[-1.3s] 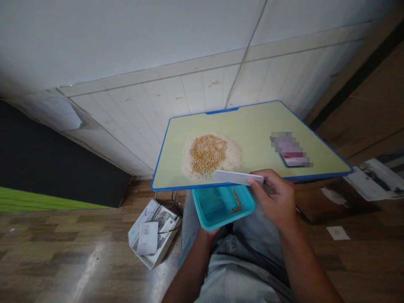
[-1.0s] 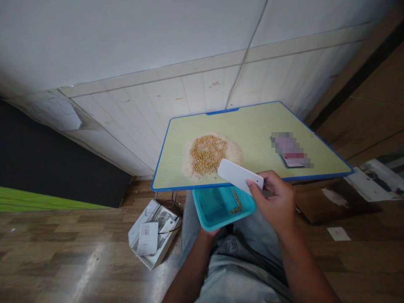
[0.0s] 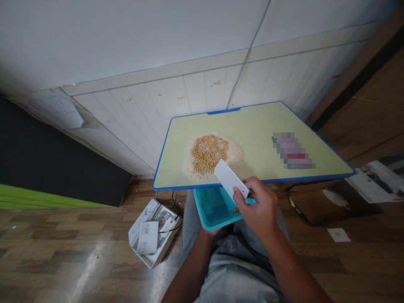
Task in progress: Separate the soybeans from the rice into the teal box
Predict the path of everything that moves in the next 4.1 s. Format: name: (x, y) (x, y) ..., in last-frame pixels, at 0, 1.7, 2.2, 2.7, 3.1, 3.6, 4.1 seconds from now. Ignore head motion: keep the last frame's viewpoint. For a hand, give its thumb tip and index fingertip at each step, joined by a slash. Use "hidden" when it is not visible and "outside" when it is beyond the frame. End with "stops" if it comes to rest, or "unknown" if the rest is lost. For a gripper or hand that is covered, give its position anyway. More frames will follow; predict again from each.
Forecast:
white plastic card: (231, 181) (222, 176) (225, 176) (219, 177) (228, 174) (228, 176) (245, 169)
right hand: (236, 188)/(239, 196) (226, 184)/(230, 191) (228, 184)/(232, 192) (224, 184)/(228, 192) (231, 180)/(237, 187) (232, 181)/(236, 188) (250, 174)/(253, 177)

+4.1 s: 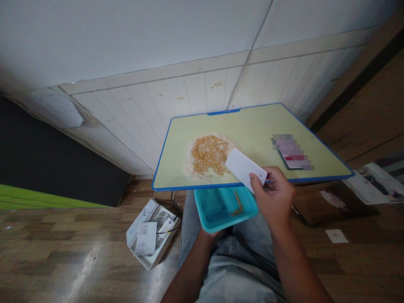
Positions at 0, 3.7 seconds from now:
white plastic card: (246, 170) (237, 171)
right hand: (251, 175)/(254, 178) (245, 174)/(245, 177)

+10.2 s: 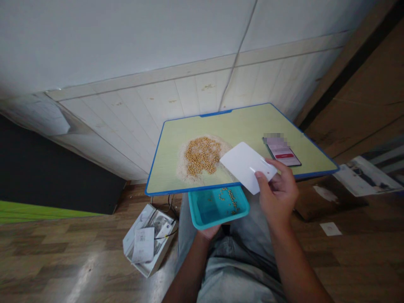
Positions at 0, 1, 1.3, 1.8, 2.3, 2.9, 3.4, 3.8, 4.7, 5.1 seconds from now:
white plastic card: (247, 167) (241, 166) (249, 165) (243, 166) (235, 166) (229, 168) (231, 167) (230, 168) (226, 170) (227, 170)
right hand: (254, 170)/(263, 162) (248, 178)/(247, 162) (252, 178)/(259, 157) (249, 176)/(250, 160) (244, 176)/(239, 161) (238, 175)/(231, 161) (241, 175)/(236, 161) (240, 176)/(234, 161) (237, 176)/(229, 163) (237, 176)/(230, 164)

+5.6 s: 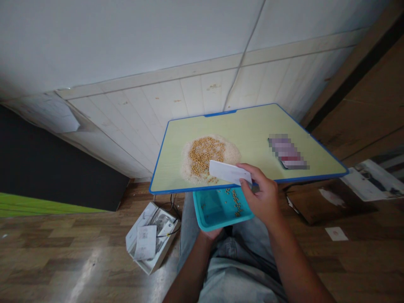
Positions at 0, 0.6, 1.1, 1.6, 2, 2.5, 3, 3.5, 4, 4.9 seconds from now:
white plastic card: (230, 173) (228, 177) (230, 178) (232, 179) (234, 180) (229, 177) (228, 180) (229, 175) (228, 178) (231, 181)
right hand: (241, 179)/(232, 167) (239, 181)/(230, 171) (241, 181)/(233, 172) (243, 182)/(236, 174) (245, 182)/(238, 174) (239, 181)/(232, 171) (238, 186)/(233, 173) (239, 180)/(232, 170) (239, 181)/(230, 173) (240, 180)/(233, 176)

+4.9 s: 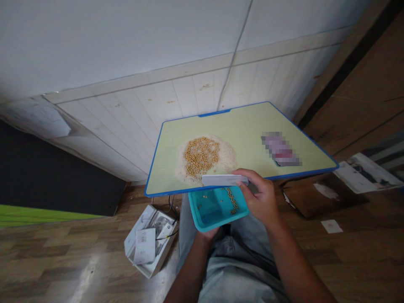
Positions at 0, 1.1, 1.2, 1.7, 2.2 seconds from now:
right hand: (234, 179)/(227, 175) (230, 180)/(221, 177) (230, 180)/(221, 177) (229, 183)/(219, 179) (237, 180)/(227, 173)

